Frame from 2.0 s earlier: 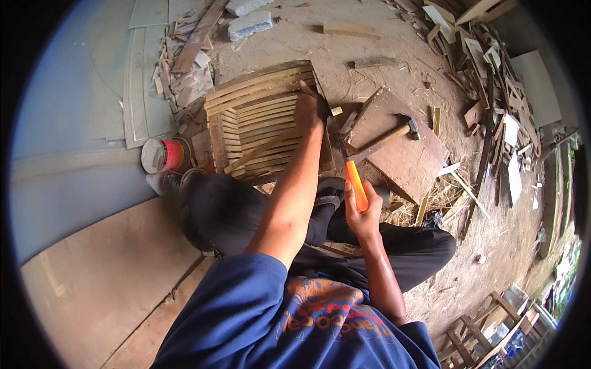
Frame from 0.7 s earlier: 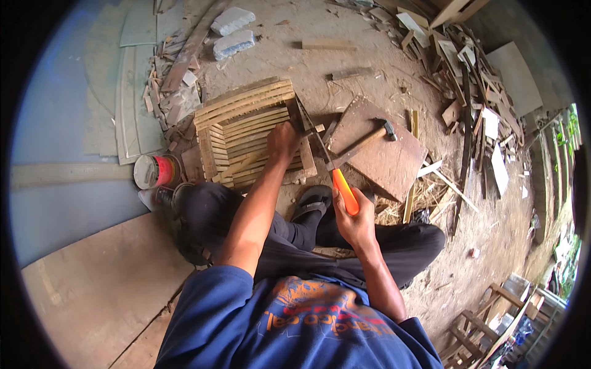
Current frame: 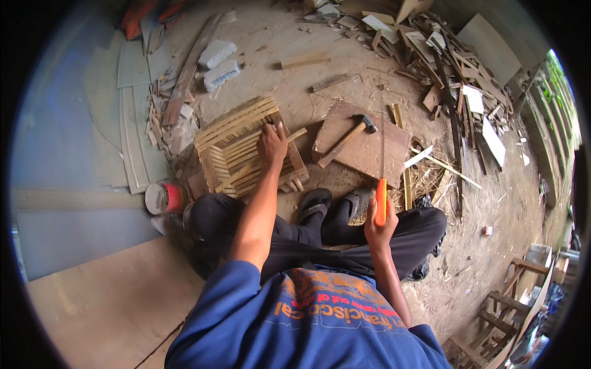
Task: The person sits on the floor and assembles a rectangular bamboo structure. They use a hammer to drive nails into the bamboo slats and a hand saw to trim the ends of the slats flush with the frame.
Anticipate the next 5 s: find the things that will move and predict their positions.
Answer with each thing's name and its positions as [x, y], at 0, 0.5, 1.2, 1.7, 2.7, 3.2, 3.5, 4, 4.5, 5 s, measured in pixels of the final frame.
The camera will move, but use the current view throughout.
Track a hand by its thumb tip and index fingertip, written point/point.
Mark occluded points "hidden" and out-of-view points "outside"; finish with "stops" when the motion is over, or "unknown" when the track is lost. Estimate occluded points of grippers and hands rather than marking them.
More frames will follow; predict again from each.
blue hand saw with orange handle: [382, 171] [383, 153] stops
thin bamboo slat: [259, 161] [264, 158] [287, 172] [283, 194] [272, 192] [274, 190] [260, 149] [244, 136] stops
left hand: [283, 125]/[274, 129] [298, 133]/[295, 130] [344, 172]/[340, 168] [344, 175]/[348, 165] [315, 176]/[313, 184] [328, 191]/[334, 172] [210, 150]/[207, 143] [199, 158]/[202, 157] [204, 158]/[203, 159] [205, 158]/[204, 160]
right hand: [370, 200]/[376, 200] [354, 191]/[367, 178] [368, 166]/[354, 174] [357, 177]/[363, 170] [363, 183]/[368, 177] [337, 183]/[330, 187] [319, 134]/[315, 145] [297, 113]/[296, 118] [283, 116]/[286, 118] [285, 116]/[289, 114]

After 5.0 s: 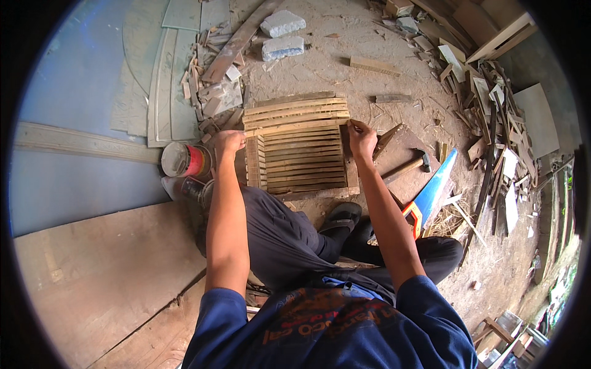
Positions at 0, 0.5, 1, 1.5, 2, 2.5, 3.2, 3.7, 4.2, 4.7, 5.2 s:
thin bamboo slat: [297, 126] [297, 127] [297, 127] [297, 127] [297, 127] [297, 128] [296, 127] [296, 125] [293, 124] [300, 124] [331, 135]
left hand: [245, 133]/[243, 134] [244, 131]/[243, 136] [245, 131]/[243, 136] [245, 131]/[243, 137] [244, 131]/[243, 138] [245, 130]/[243, 137] [245, 131]/[242, 136] [245, 129]/[241, 134] [245, 128]/[240, 136] [246, 114]/[249, 117] [414, 196]/[411, 198]
right hand: [350, 122]/[353, 120] [351, 124]/[355, 124] [350, 124]/[354, 124] [350, 123]/[354, 124] [350, 123]/[354, 124] [350, 123]/[354, 124] [353, 127]/[353, 124] [349, 126]/[347, 119] [349, 136]/[345, 120] [365, 143]/[371, 127] [436, 242]/[434, 241]

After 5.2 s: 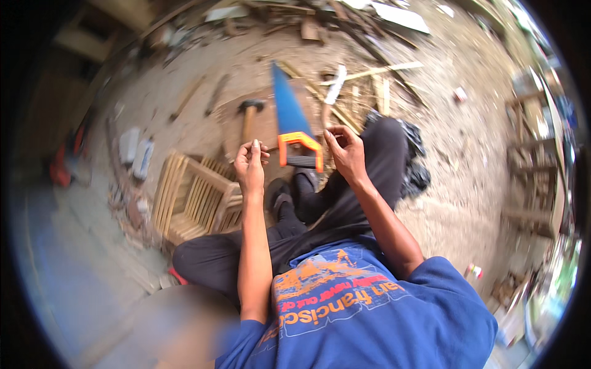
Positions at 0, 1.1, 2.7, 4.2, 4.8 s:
hammer with wooden handle: [248, 125] [248, 125] [248, 125] [248, 125] [257, 116]
long knife with wooden handle: [330, 100] [330, 100] [330, 100] [285, 106] [272, 106]
left hand: [256, 140]/[261, 142] [414, 155]/[410, 161] [300, 116]/[301, 112] [252, 147]/[251, 147] [194, 171]/[193, 167]
right hand: [326, 134]/[328, 134] [402, 187]/[406, 186] [340, 118]/[342, 121] [294, 113]/[299, 106] [250, 136]/[260, 122]

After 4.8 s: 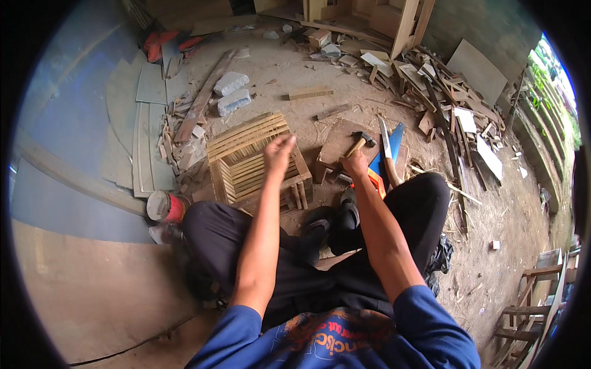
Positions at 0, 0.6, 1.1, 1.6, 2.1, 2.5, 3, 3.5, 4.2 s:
hammer with wooden handle: [356, 148] [312, 123] [295, 129] [296, 122] stops
left hand: [290, 137]/[289, 136] [233, 126]/[234, 125] [269, 124]/[268, 124] [263, 124]/[261, 123] [212, 145]/[211, 145] [208, 165]/[206, 165] [210, 165]/[207, 165] stops
right hand: [338, 157]/[351, 155] [303, 132]/[312, 135] [282, 136]/[297, 144] [286, 131]/[293, 136] stops

